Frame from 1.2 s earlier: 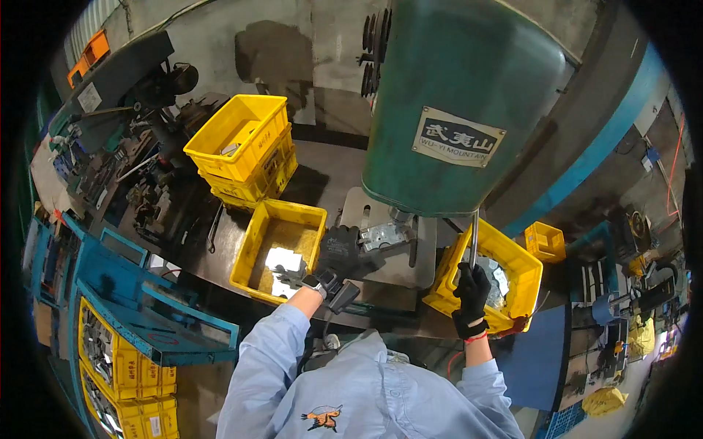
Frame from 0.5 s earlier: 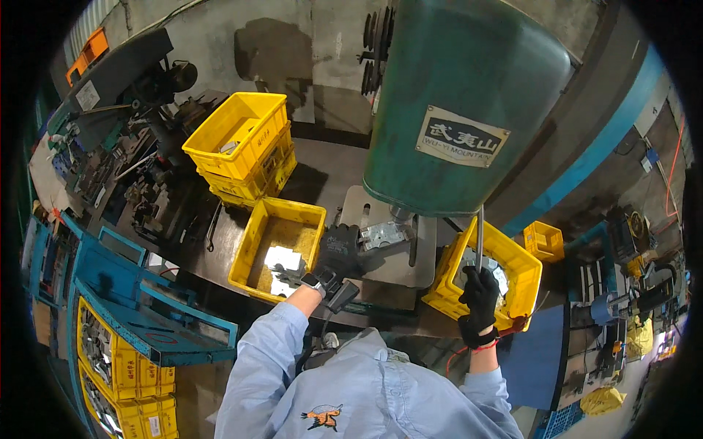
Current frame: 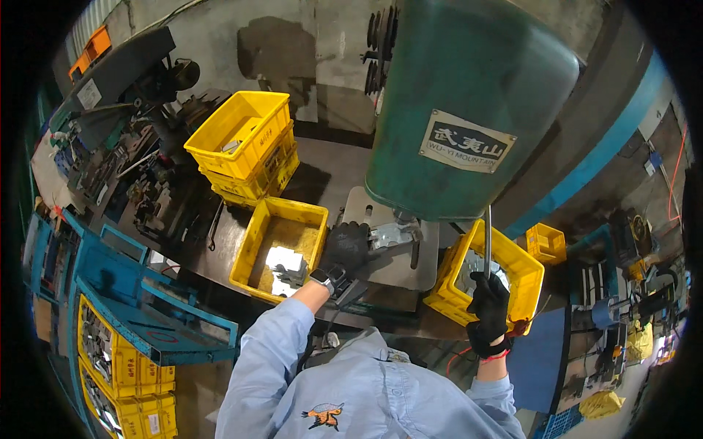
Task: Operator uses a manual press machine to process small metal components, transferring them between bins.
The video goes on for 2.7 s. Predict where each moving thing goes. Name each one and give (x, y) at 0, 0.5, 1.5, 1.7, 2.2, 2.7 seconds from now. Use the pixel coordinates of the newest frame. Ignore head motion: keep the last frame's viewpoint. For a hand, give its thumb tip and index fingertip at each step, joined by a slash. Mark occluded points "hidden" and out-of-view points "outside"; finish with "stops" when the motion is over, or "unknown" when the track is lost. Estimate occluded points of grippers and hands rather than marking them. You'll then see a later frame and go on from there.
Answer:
steel press feed lever: (488, 247) (484, 247) (472, 247) (471, 247) (472, 244) (477, 245)
left hand: (379, 254)/(364, 237) (390, 249)/(376, 230) stops
right hand: (479, 280)/(472, 277) (475, 280)/(470, 275) (460, 268)/(458, 271) (461, 265)/(459, 273) (461, 268)/(459, 268) (466, 274)/(465, 269)

